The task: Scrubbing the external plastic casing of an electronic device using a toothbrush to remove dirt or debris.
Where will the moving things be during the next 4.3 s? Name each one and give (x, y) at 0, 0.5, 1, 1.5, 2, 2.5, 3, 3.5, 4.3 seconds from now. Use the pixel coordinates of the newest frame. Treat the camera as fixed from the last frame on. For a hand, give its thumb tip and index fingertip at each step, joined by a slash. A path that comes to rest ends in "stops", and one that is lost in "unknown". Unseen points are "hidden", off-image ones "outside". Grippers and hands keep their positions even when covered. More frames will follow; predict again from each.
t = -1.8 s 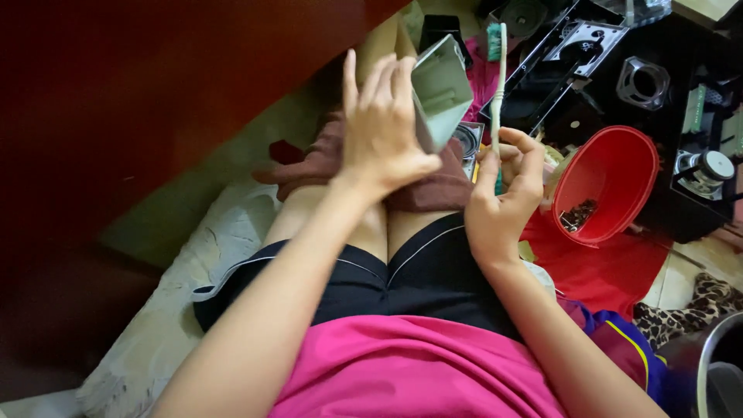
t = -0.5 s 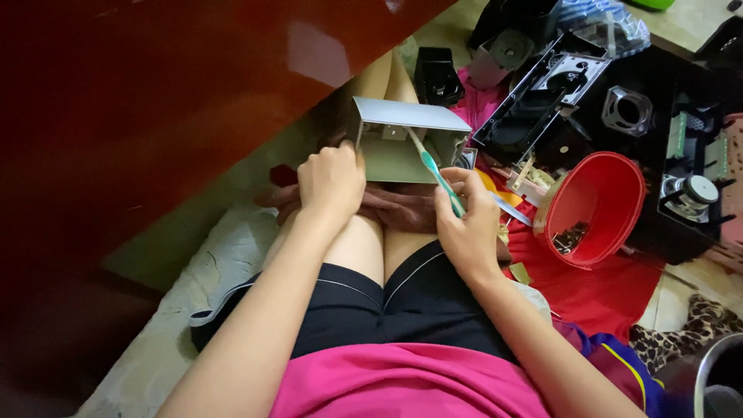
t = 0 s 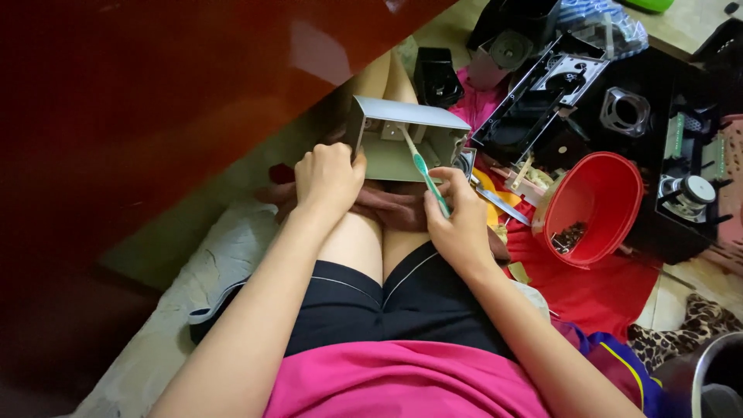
white and teal toothbrush: (421, 166) (422, 163) (407, 174) (405, 173) (406, 173) (406, 173) (405, 174) (431, 174) (430, 165)
right hand: (429, 197)/(429, 173) (431, 190)/(430, 168) (424, 194)/(416, 179) (422, 196)/(415, 177) (419, 198)/(417, 177) (419, 197)/(415, 178) (417, 197)/(415, 180) (443, 197)/(441, 183) (455, 168)/(438, 177)

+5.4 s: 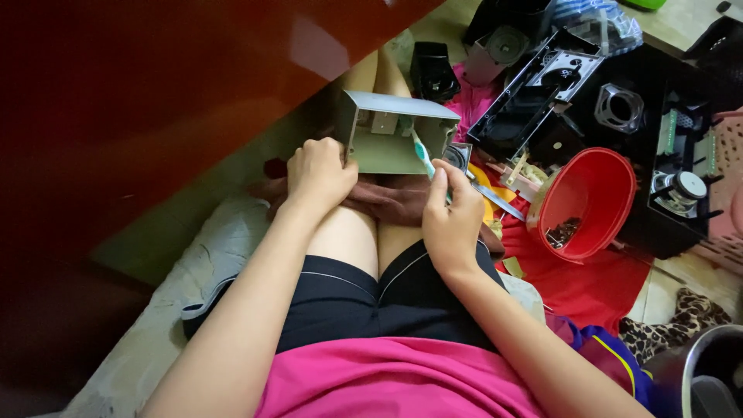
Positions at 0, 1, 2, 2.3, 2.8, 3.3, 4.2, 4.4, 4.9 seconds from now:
white and teal toothbrush: (424, 157) (423, 157) (422, 152) (425, 156) (427, 156) (422, 158) (382, 154) (422, 148) (417, 145)
right hand: (442, 173)/(431, 160) (431, 179)/(425, 170) (436, 172)/(426, 164) (437, 175)/(429, 165) (433, 179)/(431, 154) (432, 185)/(428, 164) (402, 184)/(395, 156) (432, 175)/(429, 150) (429, 181)/(426, 155)

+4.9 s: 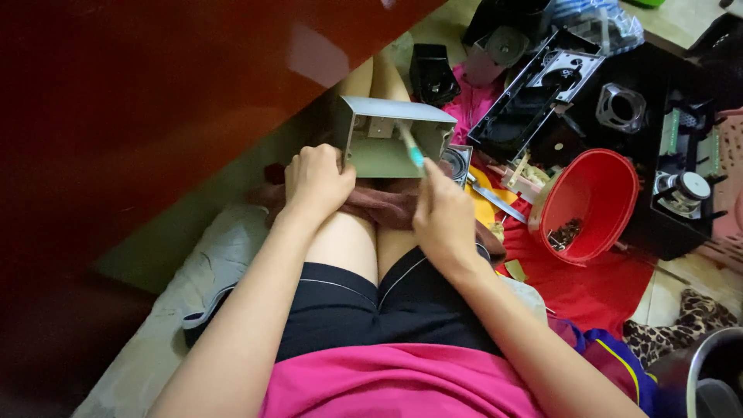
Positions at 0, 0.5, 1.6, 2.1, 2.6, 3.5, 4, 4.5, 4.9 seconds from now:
white and teal toothbrush: (413, 151) (376, 173) (419, 177) (410, 171) (409, 169) (413, 170) (412, 167) (384, 175) (415, 173)
right hand: (425, 186)/(422, 161) (392, 201)/(387, 177) (426, 200)/(426, 188) (418, 193)/(418, 187) (424, 185)/(419, 188) (420, 189)/(419, 181) (418, 191)/(417, 174) (399, 193)/(397, 186) (424, 195)/(426, 195)

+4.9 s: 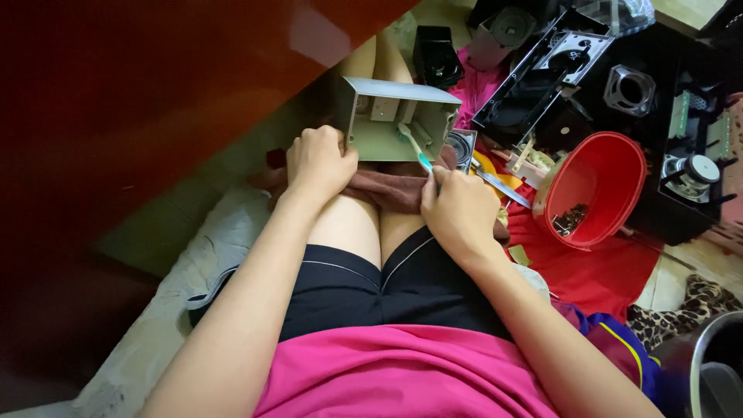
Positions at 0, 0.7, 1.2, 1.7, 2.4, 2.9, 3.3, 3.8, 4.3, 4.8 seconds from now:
white and teal toothbrush: (420, 156) (378, 157) (385, 165) (383, 161) (381, 159) (383, 153) (407, 149) (405, 151) (402, 152) (396, 156)
right hand: (430, 178)/(432, 178) (391, 182)/(395, 181) (397, 188)/(395, 176) (387, 182)/(379, 166) (381, 191)/(373, 171) (389, 178)/(377, 162) (396, 172)/(391, 175) (401, 178)/(390, 176) (394, 186)/(386, 183) (394, 191)/(383, 190)

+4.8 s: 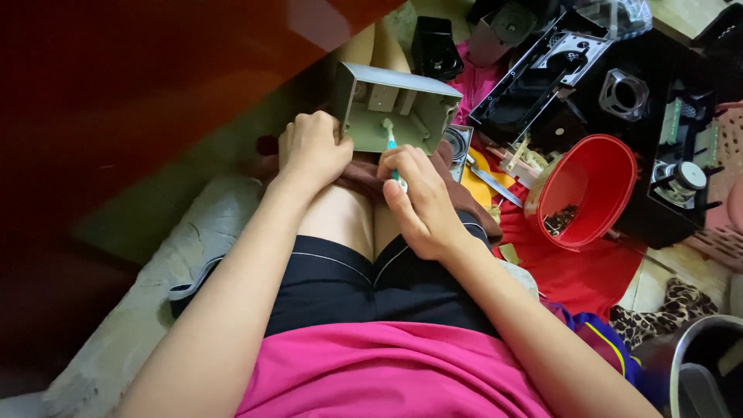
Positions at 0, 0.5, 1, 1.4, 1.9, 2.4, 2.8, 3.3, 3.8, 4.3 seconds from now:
white and teal toothbrush: (392, 144) (408, 135) (386, 137) (387, 143) (385, 149) (405, 143) (382, 152) (392, 147) (408, 140) (408, 138)
right hand: (389, 180)/(377, 179) (396, 159)/(388, 163) (392, 172)/(373, 168) (397, 179)/(377, 173) (380, 188)/(370, 180) (373, 181)/(380, 179) (372, 192)/(366, 185) (384, 185)/(375, 182) (393, 166)/(387, 169) (385, 167)/(387, 172)

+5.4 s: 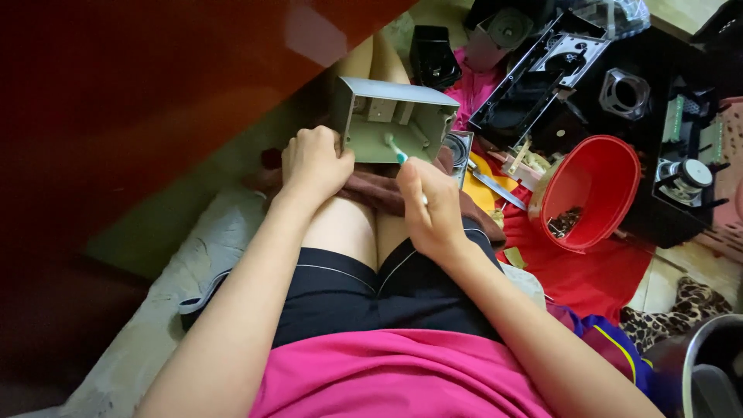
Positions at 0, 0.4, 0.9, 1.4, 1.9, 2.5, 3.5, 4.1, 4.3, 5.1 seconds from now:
grey plastic speaker casing: (397, 121) (397, 122) (397, 123) (397, 123) (395, 124) (395, 126) (427, 122) (405, 101) (405, 99) (400, 121)
white and teal toothbrush: (402, 158) (404, 150) (420, 136) (431, 139) (426, 150) (430, 149) (416, 152) (419, 139) (419, 132) (412, 154)
left hand: (345, 152)/(336, 166) (343, 152)/(336, 168) (344, 155)/(335, 169) (344, 154)/(337, 168) (340, 154)/(336, 168) (338, 156)/(334, 166) (364, 149)/(360, 158) (354, 146)/(358, 159) (356, 146)/(360, 158) (354, 156)/(351, 166)
right hand: (410, 163)/(405, 198) (408, 162)/(403, 193) (421, 150)/(410, 177) (440, 153)/(419, 177) (427, 155)/(414, 172) (431, 160)/(422, 168) (415, 174)/(417, 196) (420, 159)/(419, 178) (412, 168)/(412, 175) (411, 181)/(401, 180)

